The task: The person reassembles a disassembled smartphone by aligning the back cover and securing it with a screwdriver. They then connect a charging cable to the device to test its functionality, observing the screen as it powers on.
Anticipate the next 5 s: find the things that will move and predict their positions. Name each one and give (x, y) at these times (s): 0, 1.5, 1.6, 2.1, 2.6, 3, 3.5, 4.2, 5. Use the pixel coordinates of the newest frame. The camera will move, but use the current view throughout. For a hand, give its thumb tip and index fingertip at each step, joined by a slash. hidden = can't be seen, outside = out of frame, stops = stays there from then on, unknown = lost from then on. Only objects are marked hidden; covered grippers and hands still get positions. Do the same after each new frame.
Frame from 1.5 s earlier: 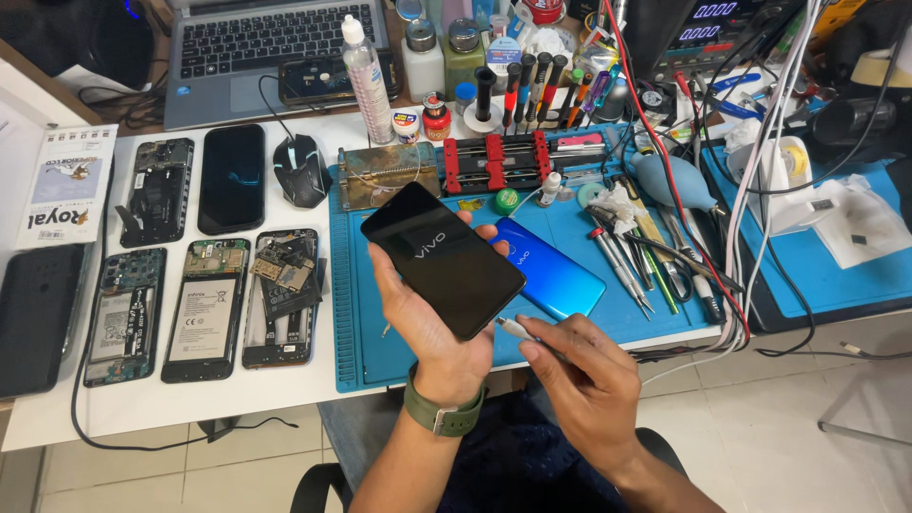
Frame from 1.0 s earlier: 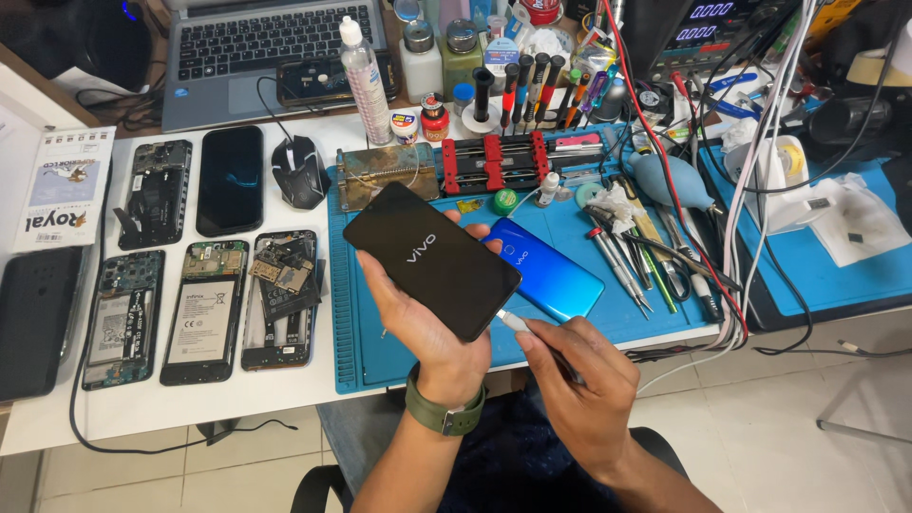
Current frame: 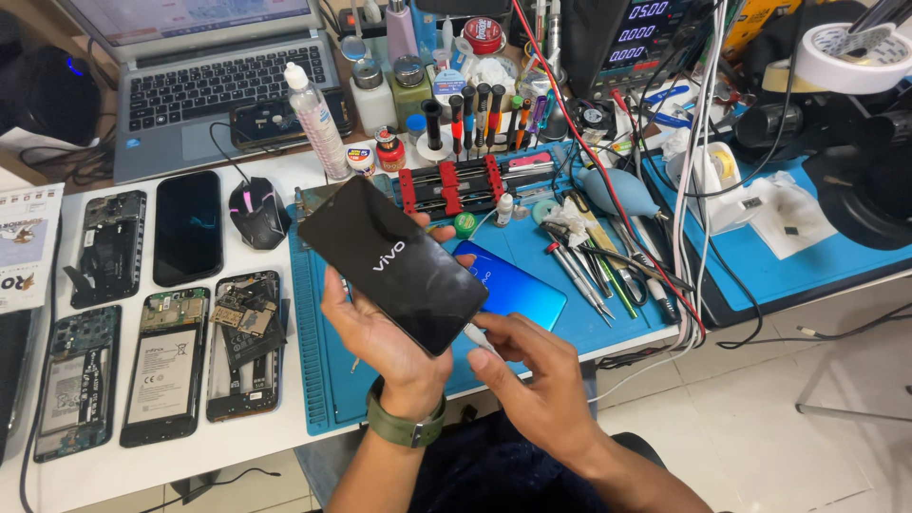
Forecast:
black Vivo smartphone: (392, 264) (401, 217) (397, 221) (398, 229) (400, 233) (400, 232) (401, 237) (401, 232) (394, 253)
white charging cable: (477, 336) (447, 317) (446, 316) (449, 320) (451, 324) (452, 323) (454, 327) (451, 321) (429, 340)
left hand: (335, 275)/(396, 218) (345, 214)/(439, 191) (343, 219)/(436, 196) (343, 231)/(443, 215) (347, 234)/(447, 219) (344, 234)/(436, 211) (343, 239)/(445, 221) (351, 239)/(428, 203) (348, 260)/(422, 235)
right hand: (475, 363)/(472, 327) (441, 329)/(440, 345) (441, 331)/(440, 347) (445, 334)/(449, 365) (448, 336)/(449, 364) (449, 336)/(445, 353) (450, 339)/(449, 357) (447, 332)/(437, 315) (505, 290)/(491, 307)

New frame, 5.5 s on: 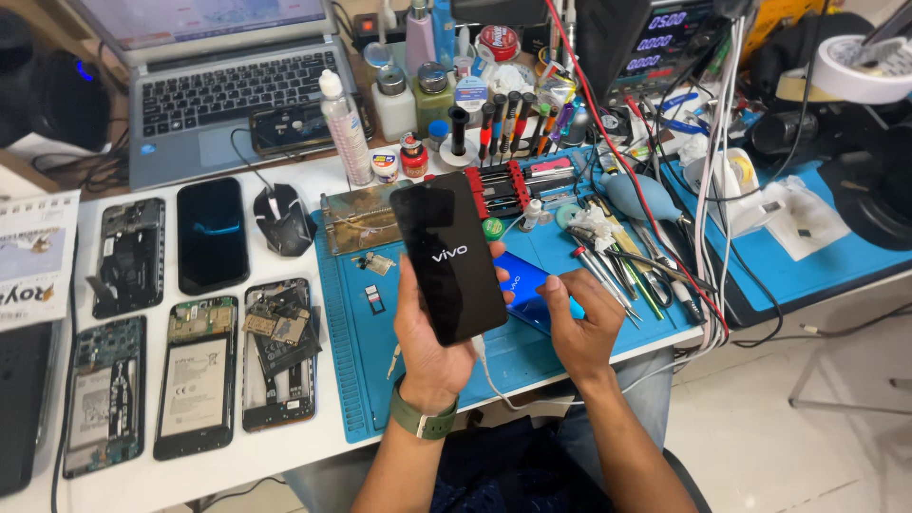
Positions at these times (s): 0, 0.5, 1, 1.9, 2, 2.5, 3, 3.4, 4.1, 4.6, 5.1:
black Vivo smartphone: (449, 258) (486, 212) (454, 222) (449, 247) (448, 247) (452, 248) (569, 273) (569, 289) (560, 291) (561, 286) (522, 286)
white charging cable: (479, 346) (495, 322) (483, 320) (476, 342) (474, 344) (478, 341) hidden hidden (602, 397) (605, 396) (549, 373)
left hand: (408, 263)/(474, 238) (440, 209)/(515, 195) (408, 228)/(482, 196) (399, 254)/(483, 228) (400, 255)/(478, 225) (407, 253)/(488, 228) (599, 322)/(573, 274) (602, 344)/(591, 302) (585, 354)/(575, 305) (589, 352)/(567, 299) (516, 320)/(499, 263)
right hand: (556, 281)/(541, 298) (538, 290)/(529, 311) (542, 301)/(534, 313) (532, 312)/(528, 320) (542, 302)/(535, 311) (529, 308)/(524, 315) (612, 302)/(558, 237) (614, 311)/(551, 251) (602, 319)/(547, 260) (593, 316)/(555, 238) (549, 282)/(537, 216)

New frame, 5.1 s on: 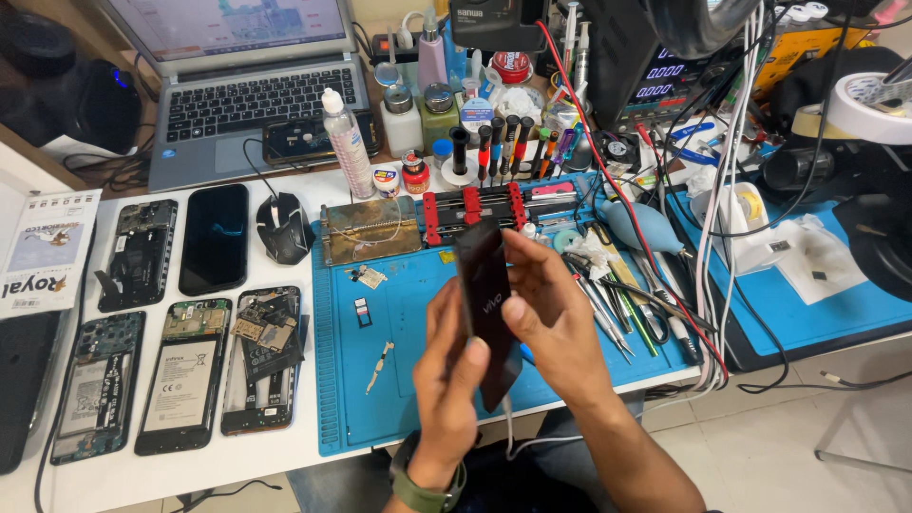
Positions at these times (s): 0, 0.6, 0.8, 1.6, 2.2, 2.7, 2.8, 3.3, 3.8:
black Vivo smartphone: (489, 313) (448, 305) (450, 303) (443, 269) (444, 273) (447, 274) (449, 271) (449, 280) (449, 281)
white charging cable: (507, 406) (463, 394) (465, 395) (460, 359) (459, 360) (463, 362) stops
left hand: (478, 349)/(471, 288) (410, 320)/(456, 284) (411, 319)/(447, 278) (402, 276)/(453, 246) (403, 279)/(456, 251) (407, 278)/(458, 249) (408, 278)/(453, 246) (409, 285)/(466, 260) (409, 286)/(462, 259)
right hand: (511, 313)/(513, 243) (535, 302)/(524, 299) (521, 310)/(513, 308) (515, 314)/(510, 313) (508, 321)/(504, 320) stops

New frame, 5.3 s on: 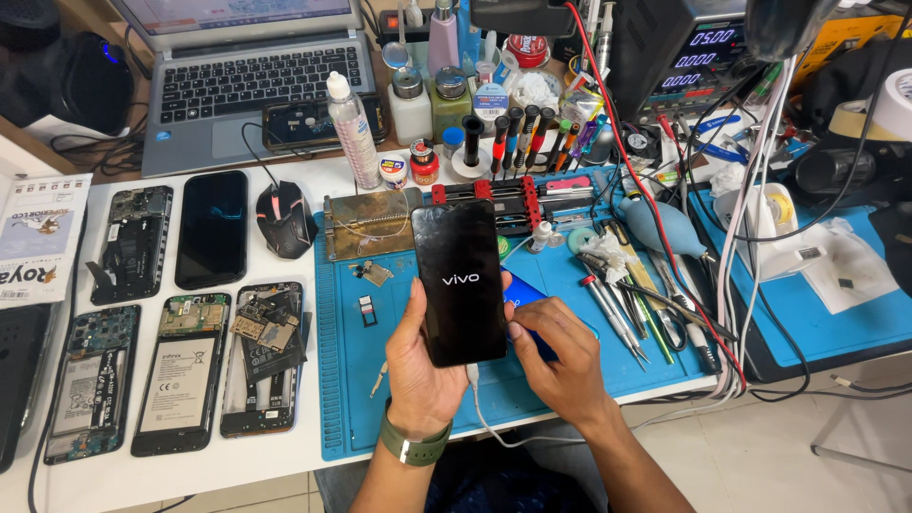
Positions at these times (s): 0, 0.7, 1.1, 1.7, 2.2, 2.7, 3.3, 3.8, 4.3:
black Vivo smartphone: (459, 284) (459, 284) (460, 285) (457, 282) (457, 280) (458, 281) (454, 282) (400, 375) outside
white charging cable: (472, 375) (472, 376) (473, 375) (471, 374) (472, 371) (470, 373) (468, 374) (444, 481) outside
left hand: (419, 288)/(476, 260) (420, 289)/(477, 262) (420, 289)/(474, 260) (416, 288)/(471, 259) (430, 279)/(463, 254) (430, 280)/(462, 255) (411, 289)/(465, 259) (350, 398)/(416, 340) outside/(280, 484)
right hand: (513, 333)/(509, 333) (510, 333)/(507, 333) (509, 334)/(507, 334) (547, 314)/(543, 300) (518, 322)/(514, 304) (519, 325)/(513, 312) (519, 329)/(516, 303) (706, 333)/(550, 255) outside

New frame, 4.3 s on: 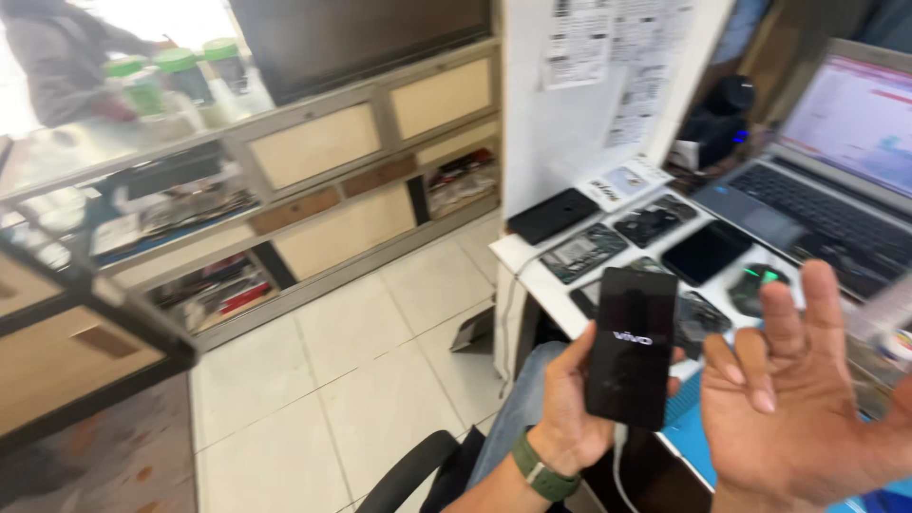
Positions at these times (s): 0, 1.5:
black Vivo smartphone: (631, 346) (599, 325)
left hand: (596, 332)/(660, 337) (567, 302)/(592, 295)
right hand: outside/(820, 266) (707, 327)/(709, 346)

